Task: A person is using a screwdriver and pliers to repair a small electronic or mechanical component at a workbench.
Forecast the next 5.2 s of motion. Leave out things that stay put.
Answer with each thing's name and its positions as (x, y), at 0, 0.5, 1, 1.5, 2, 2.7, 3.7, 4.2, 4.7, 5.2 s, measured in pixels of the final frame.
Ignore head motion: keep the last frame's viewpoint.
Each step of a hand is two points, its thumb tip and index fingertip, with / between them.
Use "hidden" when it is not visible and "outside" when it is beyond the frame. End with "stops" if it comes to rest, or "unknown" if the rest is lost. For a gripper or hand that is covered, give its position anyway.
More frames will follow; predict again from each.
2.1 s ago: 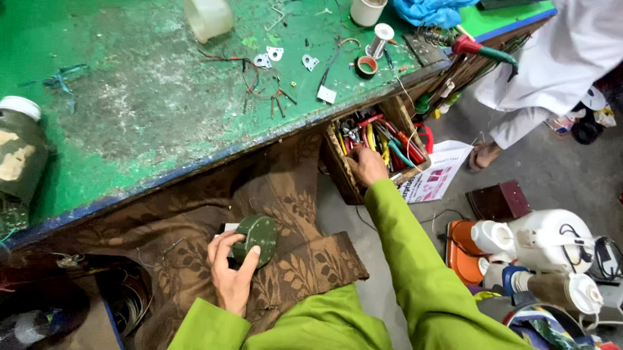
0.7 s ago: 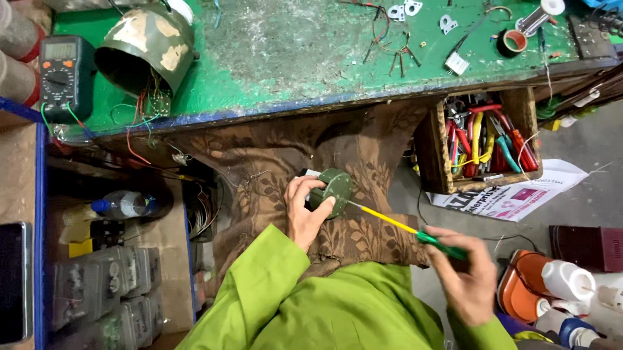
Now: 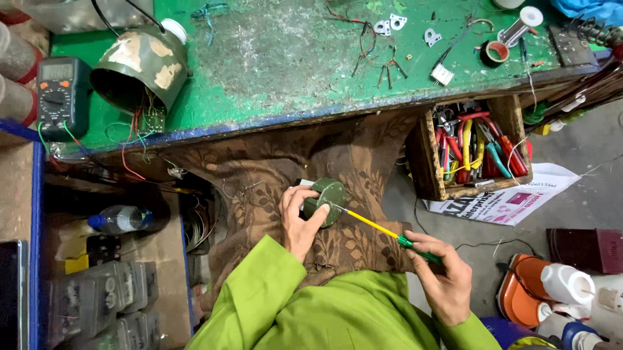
screwdriver with green handle and yellow shaft: (391, 234) (390, 233) (391, 230) (396, 230) (396, 201) (408, 240) (406, 243) (405, 244) (381, 241) (379, 241)
right hand: (411, 256)/(416, 250) (408, 249)/(410, 242) (415, 242)/(417, 244) (420, 242)/(422, 238) (411, 226)/(402, 202) (418, 247)/(407, 239) unknown

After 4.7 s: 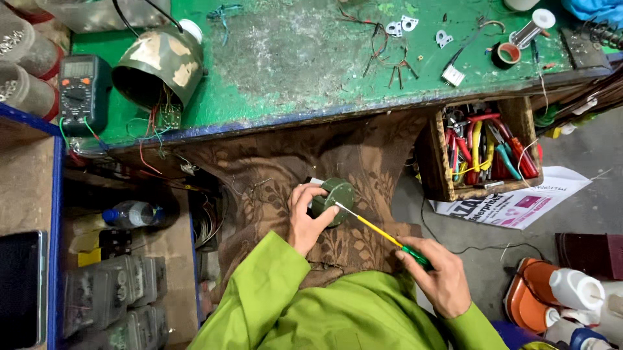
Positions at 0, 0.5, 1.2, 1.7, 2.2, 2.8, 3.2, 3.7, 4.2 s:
round green lamp base with attached battery: (332, 200) (331, 201) (331, 201) (331, 200) (331, 202) (333, 202) (334, 201) (335, 204) (340, 219)
screwdriver with green handle and yellow shaft: (389, 238) (387, 238) (386, 237) (386, 239) (388, 239) (391, 227) (395, 231) (395, 231) (402, 249)
left hand: (333, 208)/(326, 196) (333, 208)/(324, 197) (332, 208)/(324, 197) (333, 208)/(324, 198) (333, 210)/(325, 200) (334, 211)/(327, 200) (337, 211)/(327, 198) (336, 212)/(328, 202) (342, 226)/(334, 215)
right hand: (400, 257)/(398, 242) (397, 254)/(395, 241) (395, 254)/(393, 241) (395, 254)/(392, 241) (390, 254)/(400, 248) (400, 242)/(407, 231) (397, 240)/(402, 234) (400, 238)/(406, 238) (400, 252)/(407, 259)

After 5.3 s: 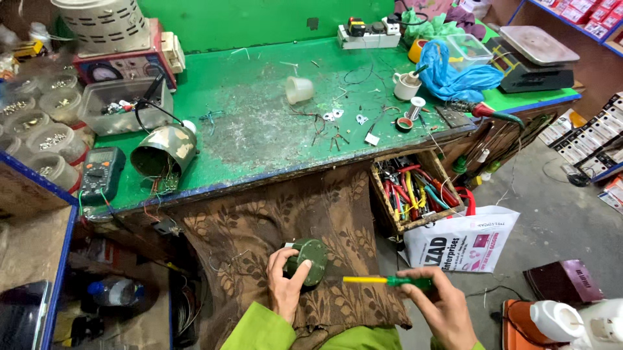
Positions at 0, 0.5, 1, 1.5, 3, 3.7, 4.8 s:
screwdriver with green handle and yellow shaft: (381, 280) (379, 271) (368, 272) (366, 269) (367, 269) (362, 266) (360, 265)
right hand: (405, 286)/(403, 276) (404, 287)/(406, 276) (390, 283)/(392, 274) (389, 280)/(392, 274) (388, 282)/(390, 274) (386, 282)/(388, 276) (384, 279)/(385, 268)

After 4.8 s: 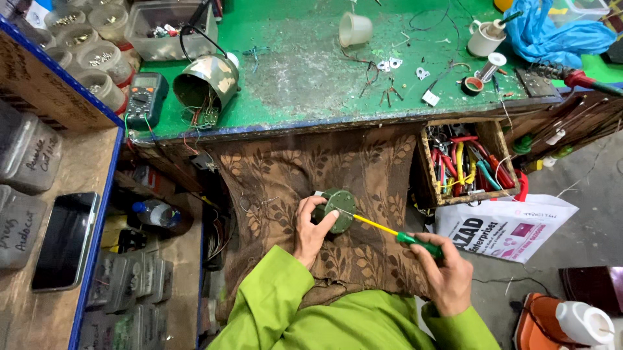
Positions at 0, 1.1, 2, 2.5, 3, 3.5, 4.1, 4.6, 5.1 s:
right hand: (415, 250)/(418, 238) (412, 234)/(420, 235) (407, 227)/(422, 229) (406, 227)/(419, 230) (403, 227)/(418, 228) (403, 227)/(420, 225) (402, 231)/(416, 222) stops

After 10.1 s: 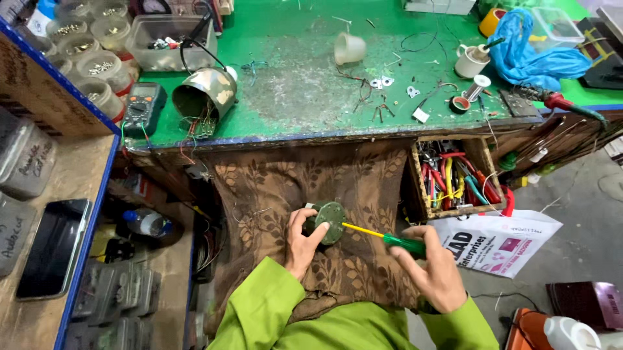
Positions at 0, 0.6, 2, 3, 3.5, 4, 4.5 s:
round green lamp base with attached battery: (327, 223) (328, 222) (328, 223) (328, 223) (332, 210) (392, 232) (405, 240)
screwdriver with green handle and yellow shaft: (380, 235) (381, 234) (383, 236) (382, 239) (393, 262) (406, 289) hidden
left hand: (323, 225)/(317, 216) (324, 228)/(317, 218) (325, 227)/(318, 217) (325, 227)/(318, 219) (343, 229)/(336, 222) (400, 272)/(405, 269) (392, 303)/(372, 232)
right hand: (399, 246)/(406, 245) (398, 248)/(412, 244) (397, 246)/(414, 246) (397, 248)/(414, 251) (457, 233)/(441, 230) (440, 265)/(396, 231) (436, 283)/(412, 205)

